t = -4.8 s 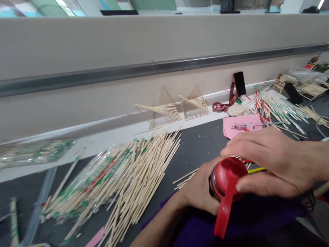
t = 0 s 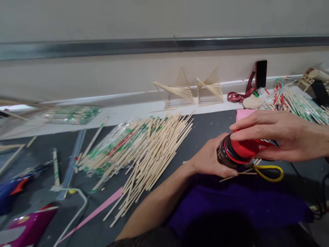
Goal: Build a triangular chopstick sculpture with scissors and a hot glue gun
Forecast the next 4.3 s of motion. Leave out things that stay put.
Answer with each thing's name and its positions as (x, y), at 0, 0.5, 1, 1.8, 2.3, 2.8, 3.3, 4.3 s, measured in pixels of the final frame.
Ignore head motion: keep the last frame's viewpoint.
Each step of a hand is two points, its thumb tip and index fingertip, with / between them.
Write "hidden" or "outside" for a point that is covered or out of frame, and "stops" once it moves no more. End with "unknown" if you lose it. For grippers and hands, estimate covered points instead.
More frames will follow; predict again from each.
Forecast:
dark translucent drink bottle: (228, 154) (227, 159) (222, 149) (218, 150) (218, 148) (233, 116) (239, 78) (243, 83)
red bottle cap with loop strap: (245, 146) (238, 152) (232, 139) (230, 139) (228, 141) (239, 98) (243, 66) (244, 70)
left hand: (239, 178)/(240, 143) (233, 183)/(238, 147) (233, 168)/(232, 140) (228, 167)/(230, 143) (229, 165)/(228, 141) (224, 143)/(217, 124) (217, 142)/(219, 133) (217, 141)/(220, 135)
right hand: (254, 151)/(232, 144) (235, 166)/(229, 146) (231, 149)/(224, 134) (225, 152)/(226, 131) (217, 156)/(225, 134) (229, 102)/(239, 96) (238, 67)/(248, 65) (239, 70)/(247, 71)

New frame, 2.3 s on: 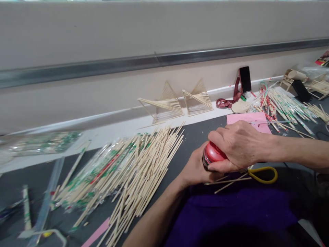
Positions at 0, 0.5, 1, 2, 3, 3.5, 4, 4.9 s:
dark translucent drink bottle: (209, 158) (220, 124) (225, 85) (229, 89) stops
red bottle cap with loop strap: (216, 151) (224, 106) (226, 73) (228, 76) stops
left hand: (221, 175)/(219, 149) (216, 151)/(208, 133) (210, 151)/(211, 141) (210, 150)/(212, 144) (210, 150)/(212, 146) stops
right hand: (205, 169)/(214, 143) (214, 112)/(224, 104) (222, 75)/(231, 72) (224, 77)/(232, 77) (222, 104)/(221, 104) (237, 110)/(233, 111) (233, 113)/(226, 115) (242, 109)/(237, 109)

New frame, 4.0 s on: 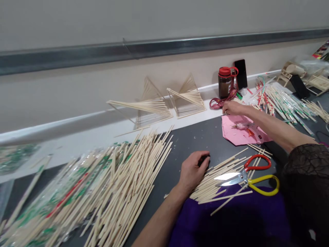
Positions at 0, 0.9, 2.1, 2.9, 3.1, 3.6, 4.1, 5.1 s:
pink hot glue gun: (248, 128) (248, 128) (254, 125) (267, 123) (262, 137) (263, 140) stops
left hand: (207, 158)/(209, 155) (207, 158)/(209, 155) (232, 142)/(234, 136) stops
right hand: (229, 113)/(222, 115) (240, 109)/(234, 108) (266, 129)/(261, 129) (272, 132)/(274, 132) (269, 145)/(271, 145) (254, 128)/(256, 124) (257, 120)/(253, 119) (239, 118)/(238, 116)

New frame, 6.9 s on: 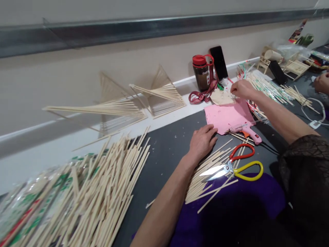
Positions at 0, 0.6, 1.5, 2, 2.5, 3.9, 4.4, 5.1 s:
short cut chopstick pieces: (242, 138) (242, 138) (242, 138) (242, 138) (242, 138) (242, 138) (237, 136) (202, 160)
left hand: (215, 138)/(217, 130) (215, 137)/(217, 130) (215, 137)/(218, 130) (215, 138)/(217, 131) (204, 129)/(207, 125) (196, 192)/(196, 178) (195, 191)/(196, 180) (196, 193)/(200, 181)

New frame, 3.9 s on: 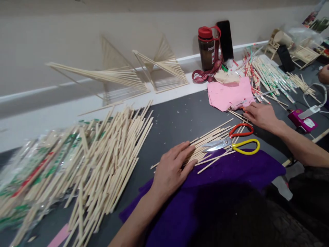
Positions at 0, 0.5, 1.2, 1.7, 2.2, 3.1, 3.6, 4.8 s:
single wooden chopstick: (100, 109) (100, 109) (100, 109) (100, 109) (100, 109) (100, 109) (105, 107) (126, 129)
short cut chopstick pieces: (239, 116) (236, 115) (200, 134) (197, 138) stops
left hand: (194, 160)/(195, 149) (193, 159)/(194, 151) (194, 160)/(198, 151) (194, 161)/(198, 152) (194, 159)/(197, 152) (187, 155)/(191, 150) (82, 111)/(87, 107) (108, 129)/(113, 126)
right hand: (244, 113)/(245, 111) (247, 118)/(248, 119) (214, 129)/(217, 131) (207, 136)/(212, 134) (207, 134)/(211, 134) (209, 134)/(213, 133) (209, 136)/(212, 135) (208, 136)/(212, 136)

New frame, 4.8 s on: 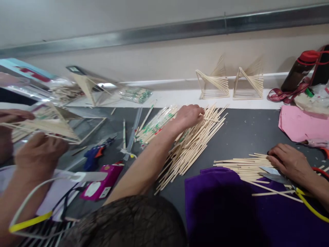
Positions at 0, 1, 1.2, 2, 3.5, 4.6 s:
pile of bare wooden chopsticks: (196, 142) (202, 139) (207, 134) (203, 140) (185, 131) (181, 132)
left hand: (203, 115)/(203, 114) (210, 113)/(210, 108) (223, 112)/(220, 101) (220, 131)/(213, 112) (188, 125)/(181, 112) (192, 125)/(186, 114)
right hand: (268, 157)/(270, 158) (269, 155)/(271, 157) (268, 155)/(270, 156) (268, 155)/(269, 155) (274, 152)/(271, 151) (200, 107)/(200, 108)

